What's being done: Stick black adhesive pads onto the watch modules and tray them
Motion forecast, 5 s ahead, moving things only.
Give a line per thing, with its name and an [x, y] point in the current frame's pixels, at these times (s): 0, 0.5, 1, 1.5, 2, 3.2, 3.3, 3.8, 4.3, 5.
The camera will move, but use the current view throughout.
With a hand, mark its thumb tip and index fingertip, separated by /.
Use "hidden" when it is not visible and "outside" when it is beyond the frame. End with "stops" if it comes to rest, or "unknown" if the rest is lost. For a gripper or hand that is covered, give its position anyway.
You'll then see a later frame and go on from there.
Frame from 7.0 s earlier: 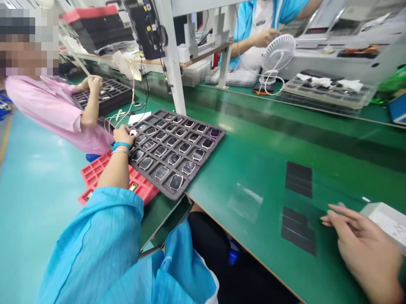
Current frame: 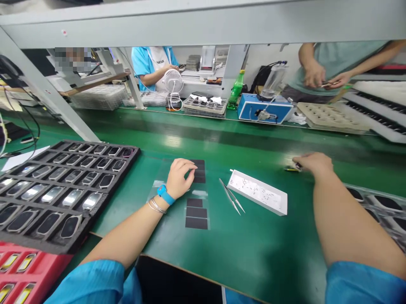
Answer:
white watch module with yellow battery: [296, 165] [217, 170] [188, 182] [190, 185] [190, 184] [194, 185] [193, 185] [194, 185] [194, 185] [186, 182]
left hand: [193, 170]/[197, 169] [207, 184]/[207, 166] [189, 193]/[193, 173] [194, 199]/[191, 178] [195, 199]/[189, 178] [195, 195]/[192, 177] [194, 194]/[193, 177] [192, 191]/[194, 175] [194, 193]/[194, 177] [183, 188]/[190, 167]
right hand: [292, 158]/[300, 158] [215, 170]/[222, 156] [194, 189]/[195, 187] [196, 192]/[191, 192] [196, 190]/[192, 190] [203, 188]/[202, 192] [215, 182]/[214, 187] [205, 184]/[204, 184] [202, 189]/[199, 190] [197, 201]/[199, 196]

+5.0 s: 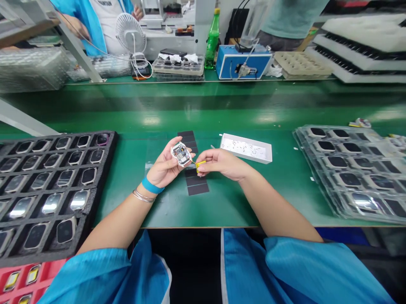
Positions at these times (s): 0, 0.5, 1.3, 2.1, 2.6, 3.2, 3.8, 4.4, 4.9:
white watch module with yellow battery: [181, 155] [196, 167] [188, 160] [187, 161] [189, 162] [191, 166] [190, 165] [194, 166] [190, 162]
small black adhesive pad: hidden hidden [197, 173] [197, 167] [195, 162] [193, 168] [191, 167] [195, 168] hidden
left hand: [180, 160]/[181, 139] [193, 169]/[197, 153] [191, 158]/[193, 154] [190, 159]/[191, 155] [193, 159]/[194, 156] [198, 163]/[199, 159] [197, 163]/[197, 158] [198, 170]/[200, 159] [190, 162]/[195, 153]
right hand: [197, 170]/[197, 165] [204, 162]/[200, 158] [200, 162]/[199, 164] [199, 167]/[198, 171] [199, 165]/[200, 167] [196, 168]/[201, 164] [196, 168]/[196, 167] [198, 156]/[197, 158] [193, 164]/[188, 164]

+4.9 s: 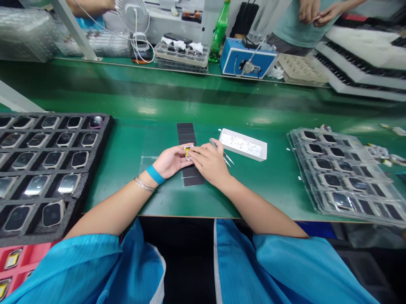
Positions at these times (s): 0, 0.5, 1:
white watch module with yellow battery: [189, 153] [190, 152] [162, 135]
left hand: [189, 153]/[194, 145] [196, 155]/[196, 146] [160, 135]/[166, 120]
right hand: [191, 155]/[186, 156] [191, 159]/[190, 142] [198, 152]/[199, 135]

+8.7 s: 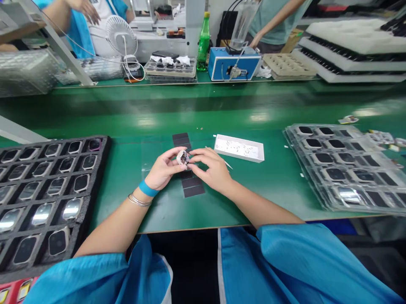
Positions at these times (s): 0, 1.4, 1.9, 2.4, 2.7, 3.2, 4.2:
white watch module with yellow battery: [183, 158] [186, 160] [185, 160] [177, 156] [179, 159] [191, 168] [180, 165]
left hand: [187, 167]/[185, 149] [188, 166]/[186, 151] [190, 168]/[186, 152] [177, 160]/[177, 147] [179, 162]/[180, 148] [189, 170]/[193, 159] [182, 162]/[184, 159]
right hand: [189, 164]/[188, 164] [216, 144]/[214, 143] [194, 161]/[190, 163] [189, 172]/[188, 164] [197, 160]/[194, 153] [196, 161]/[194, 151] [192, 171]/[190, 173]

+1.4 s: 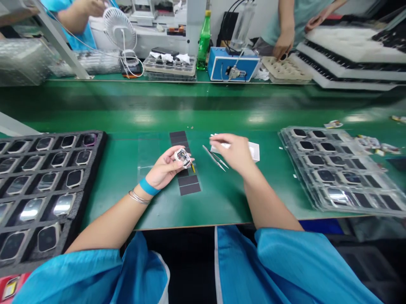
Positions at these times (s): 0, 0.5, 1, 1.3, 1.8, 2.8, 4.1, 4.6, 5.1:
white watch module with yellow battery: [183, 157] [183, 158] [174, 153] [177, 156] [188, 166] [177, 163] [180, 165] stops
left hand: [185, 163]/[184, 149] [187, 165]/[184, 150] [174, 157]/[175, 144] [176, 159]/[178, 146] [186, 167]/[190, 156] [180, 160]/[181, 157] [187, 163]/[186, 162] [188, 164]/[187, 163] [188, 163]/[188, 159]
right hand: [214, 143]/[212, 142] [192, 158]/[188, 161] [186, 169]/[185, 162] [194, 157]/[191, 150] [193, 158]/[191, 149] [189, 169]/[187, 171] [185, 167]/[189, 163] [184, 168]/[187, 165] [184, 158]/[187, 156]

